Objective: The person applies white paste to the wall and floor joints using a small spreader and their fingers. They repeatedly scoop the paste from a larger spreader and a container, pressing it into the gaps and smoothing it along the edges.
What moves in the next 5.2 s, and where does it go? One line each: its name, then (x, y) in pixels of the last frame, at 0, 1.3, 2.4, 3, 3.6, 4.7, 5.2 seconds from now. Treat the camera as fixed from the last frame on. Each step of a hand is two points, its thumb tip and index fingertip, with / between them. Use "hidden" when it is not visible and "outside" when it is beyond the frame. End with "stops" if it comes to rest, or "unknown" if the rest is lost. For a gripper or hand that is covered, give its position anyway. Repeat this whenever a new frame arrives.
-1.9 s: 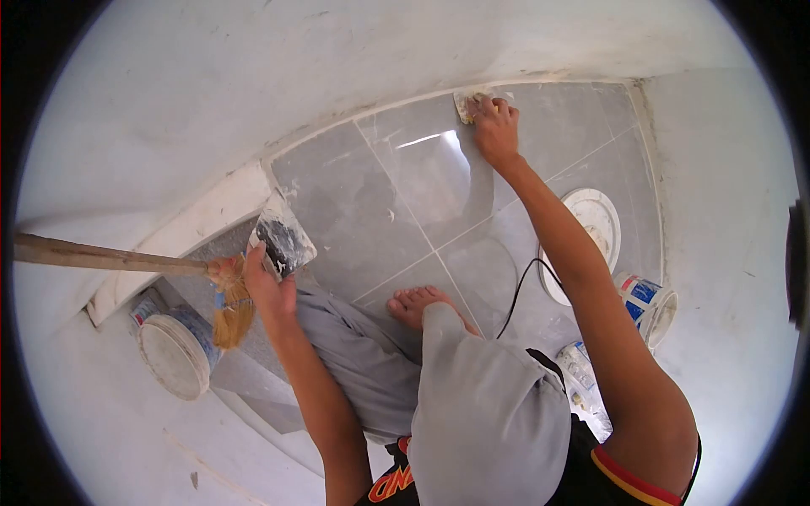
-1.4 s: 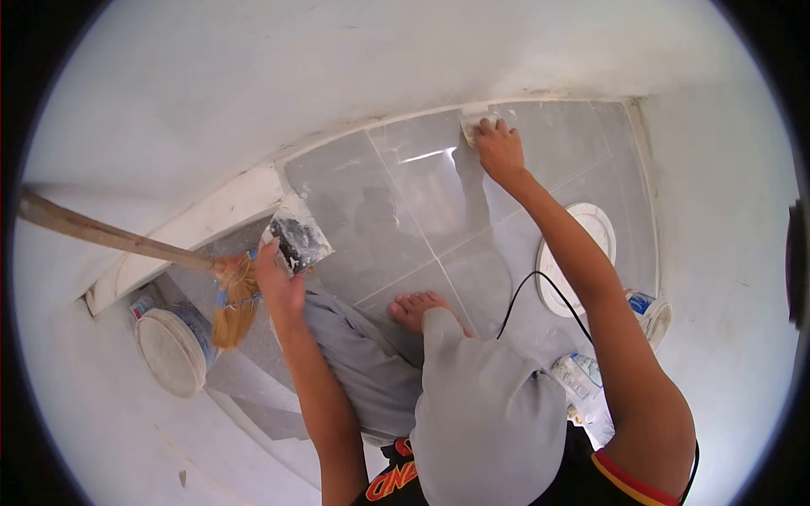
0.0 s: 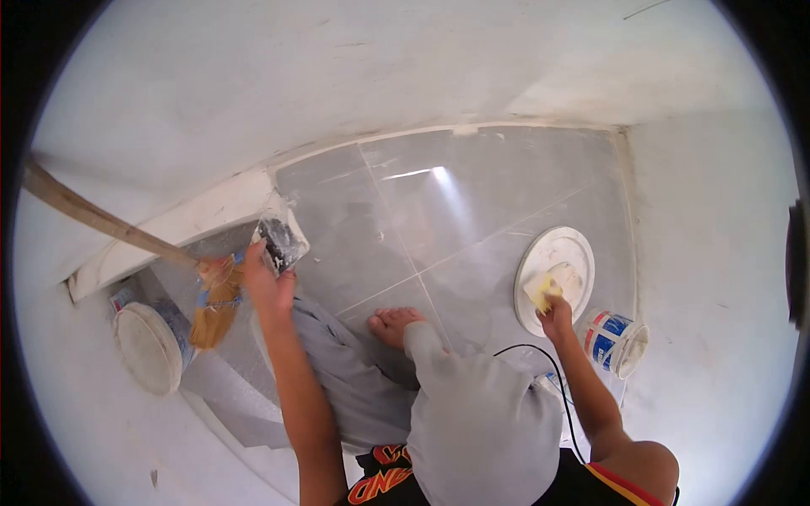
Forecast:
large dark metal spreader: (280, 237) (249, 242) (248, 242) (248, 243) (247, 244) (303, 253) (255, 246)
small yellow spreader: (543, 291) (510, 310) stops
left hand: (260, 238)/(263, 229) (237, 250)/(241, 241) (233, 251)/(237, 242) (233, 253)/(238, 243) (232, 253)/(236, 243) (278, 245)/(289, 227) (242, 253)/(247, 243)
right hand: (548, 292)/(545, 283) (335, 191)/(302, 185) (331, 162)/(289, 158) (322, 169)/(288, 164) (374, 147)/(336, 143) (343, 221)/(301, 214) (338, 236)/(313, 226)

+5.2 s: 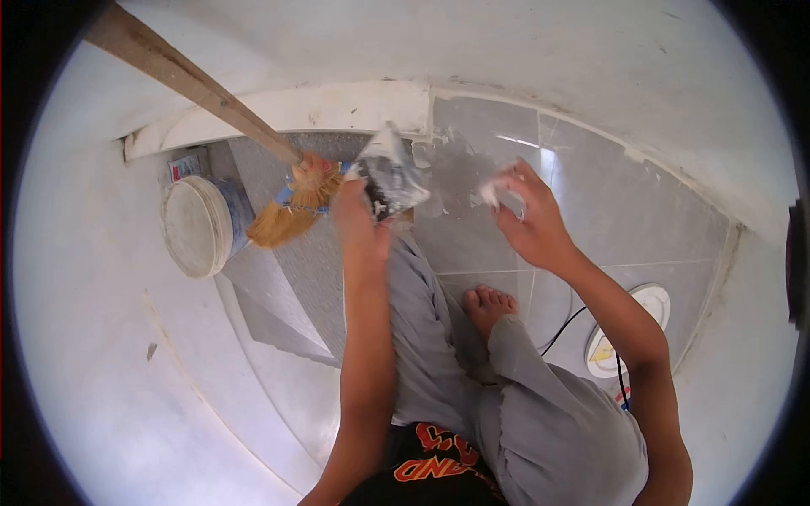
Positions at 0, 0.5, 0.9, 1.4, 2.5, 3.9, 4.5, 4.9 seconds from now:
large dark metal spreader: (389, 175) (373, 173) (370, 173) (372, 172) (370, 180) (367, 178) (367, 178) (417, 197)
left hand: (369, 177)/(378, 166) (351, 177)/(356, 169) (348, 179)/(355, 168) (346, 178)/(354, 170) (344, 180)/(352, 172) (342, 180)/(355, 175) (341, 180)/(353, 172) (380, 183)/(394, 180)
right hand: (499, 212)/(480, 188) (448, 127)/(443, 92) (451, 151)/(442, 119) (444, 160)/(438, 127) (445, 133)/(445, 88) (470, 162)/(427, 145) (472, 156)/(438, 139) (461, 218)/(420, 169)

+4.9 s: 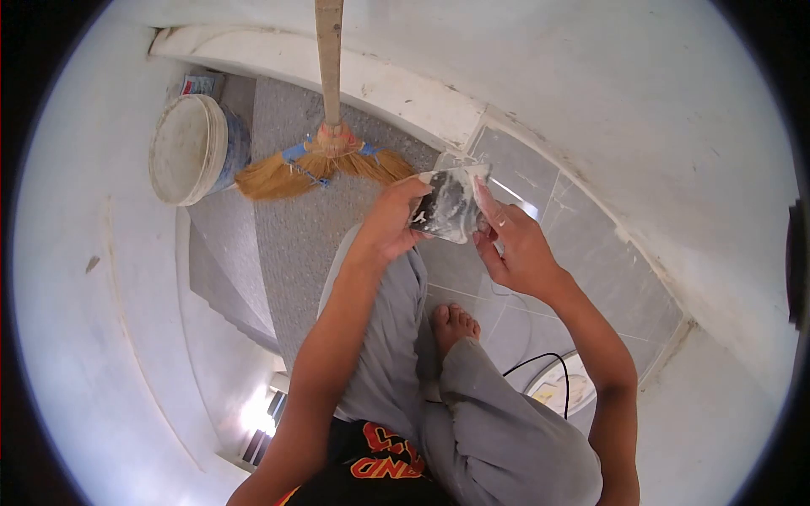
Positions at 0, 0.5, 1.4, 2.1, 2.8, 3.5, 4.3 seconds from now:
large dark metal spreader: (448, 202) (407, 167) (402, 164) (434, 200) (382, 156) (383, 154) (436, 179)
left hand: (420, 177)/(433, 179) (385, 159)/(399, 158) (379, 159)/(391, 158) (411, 176)/(424, 172) (356, 152)/(367, 145) (358, 155)/(367, 149) (422, 167)/(435, 163)
right hand: (486, 236)/(475, 179) (453, 190)/(476, 161) (422, 198)/(446, 159) (503, 209)/(481, 181) (474, 178)/(454, 152) (486, 182)/(468, 155) (562, 247)/(565, 214)

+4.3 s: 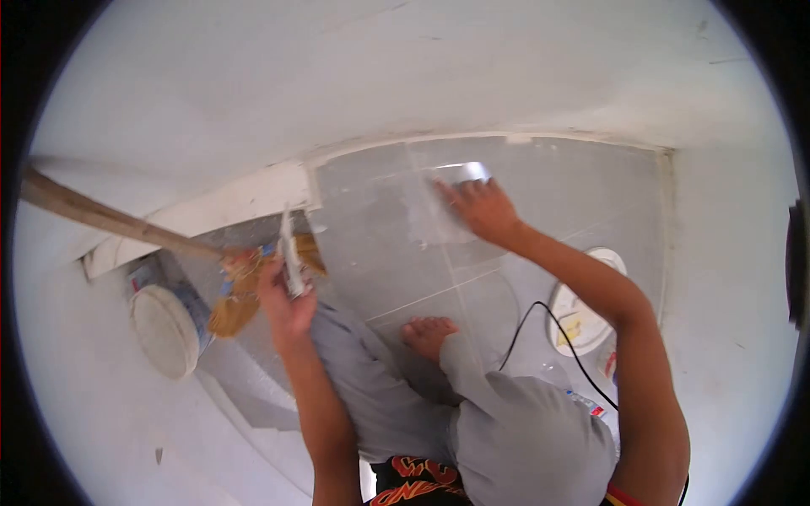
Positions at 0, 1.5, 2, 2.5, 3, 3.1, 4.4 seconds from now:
large dark metal spreader: (291, 256) (289, 254) (290, 252) (290, 252) (426, 257) (456, 263) (359, 240)
left hand: (274, 258)/(283, 245) (275, 252)/(284, 243) (281, 252)/(288, 236) (283, 253)/(290, 237) (404, 249)/(410, 241) (437, 251)/(445, 247) (346, 237)/(353, 232)
right hand: (463, 203)/(437, 176) (487, 147)/(439, 135) (534, 149)/(503, 131) (569, 148)/(543, 131) (554, 235)/(546, 188) (536, 276)/(528, 218) (484, 146)/(452, 133)

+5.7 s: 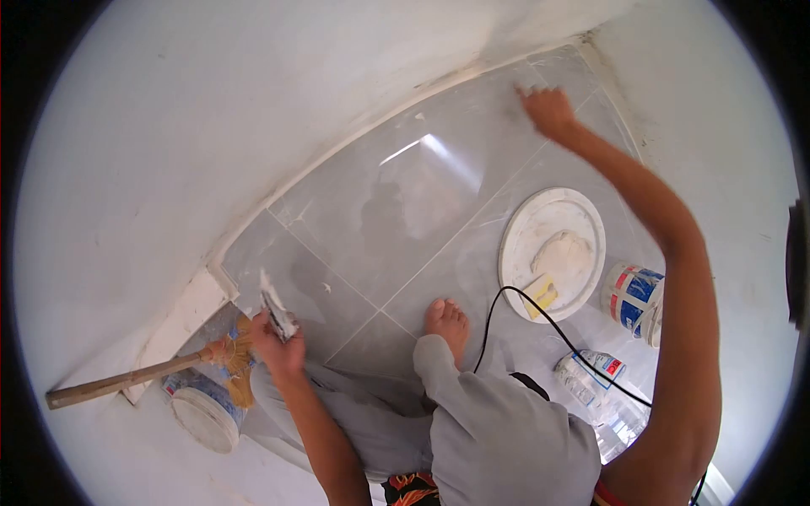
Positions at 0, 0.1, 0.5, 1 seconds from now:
large dark metal spreader: (276, 310) (307, 294) (349, 296) (359, 257)
left hand: (265, 307)/(271, 297) (286, 291)/(294, 284) (342, 278)/(361, 264) (333, 249)/(340, 234)
right hand: (533, 107)/(512, 82) (492, 168)/(471, 127) (441, 283)/(399, 259) (483, 156)/(463, 133)

